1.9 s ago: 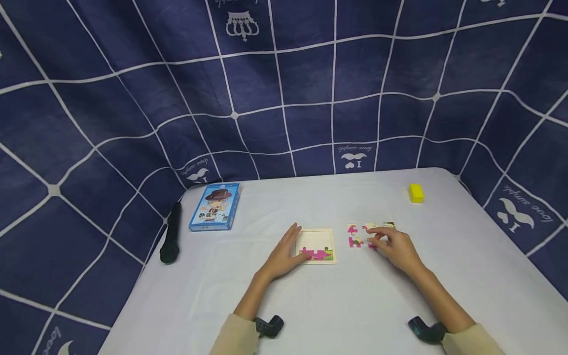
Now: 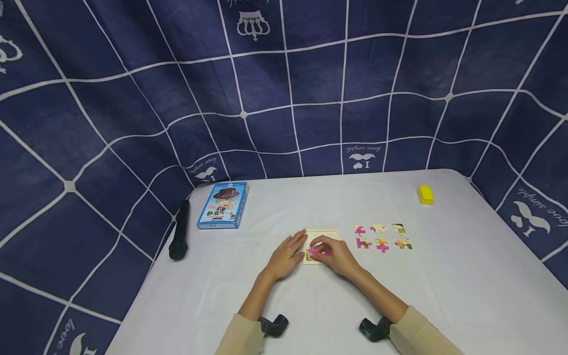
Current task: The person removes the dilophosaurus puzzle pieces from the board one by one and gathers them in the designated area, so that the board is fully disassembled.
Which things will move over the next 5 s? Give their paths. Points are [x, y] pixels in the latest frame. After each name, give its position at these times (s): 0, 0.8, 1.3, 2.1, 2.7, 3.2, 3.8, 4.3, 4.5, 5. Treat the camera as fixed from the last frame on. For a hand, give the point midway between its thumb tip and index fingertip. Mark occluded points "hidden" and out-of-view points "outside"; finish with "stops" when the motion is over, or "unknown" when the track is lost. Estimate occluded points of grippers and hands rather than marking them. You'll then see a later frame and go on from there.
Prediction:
pink and green corner puzzle piece: [312, 254] [323, 247] [363, 251] [365, 260] [365, 261] hidden hidden hidden hidden hidden
right hand: [310, 254] [322, 245] [362, 251] [366, 259] [366, 261] [346, 258] [326, 259] stops

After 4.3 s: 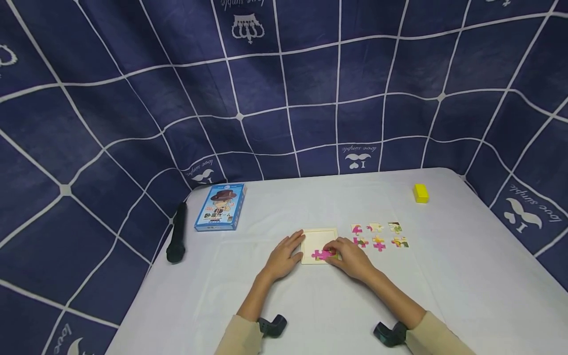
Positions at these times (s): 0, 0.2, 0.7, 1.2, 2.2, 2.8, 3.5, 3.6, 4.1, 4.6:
mostly pink edge puzzle piece: [321, 255] [322, 255] [320, 255] [319, 252] [384, 254] [384, 259] stops
right hand: [323, 259] [323, 259] [323, 258] [323, 254] [391, 255] [391, 259] [392, 260] [392, 261] [373, 253] [336, 252]

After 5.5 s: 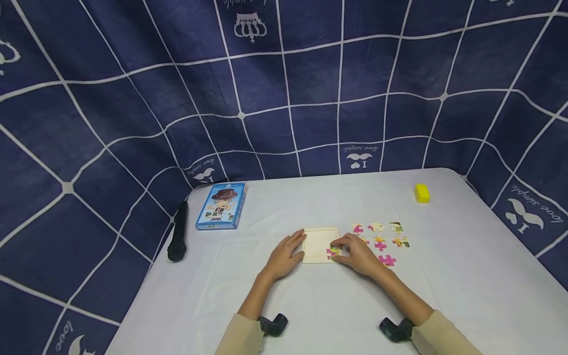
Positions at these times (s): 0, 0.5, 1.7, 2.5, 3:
green, yellow and pink corner puzzle piece: [334, 252] [332, 251] [409, 255] stops
right hand: [329, 256] [328, 252] [409, 253] stops

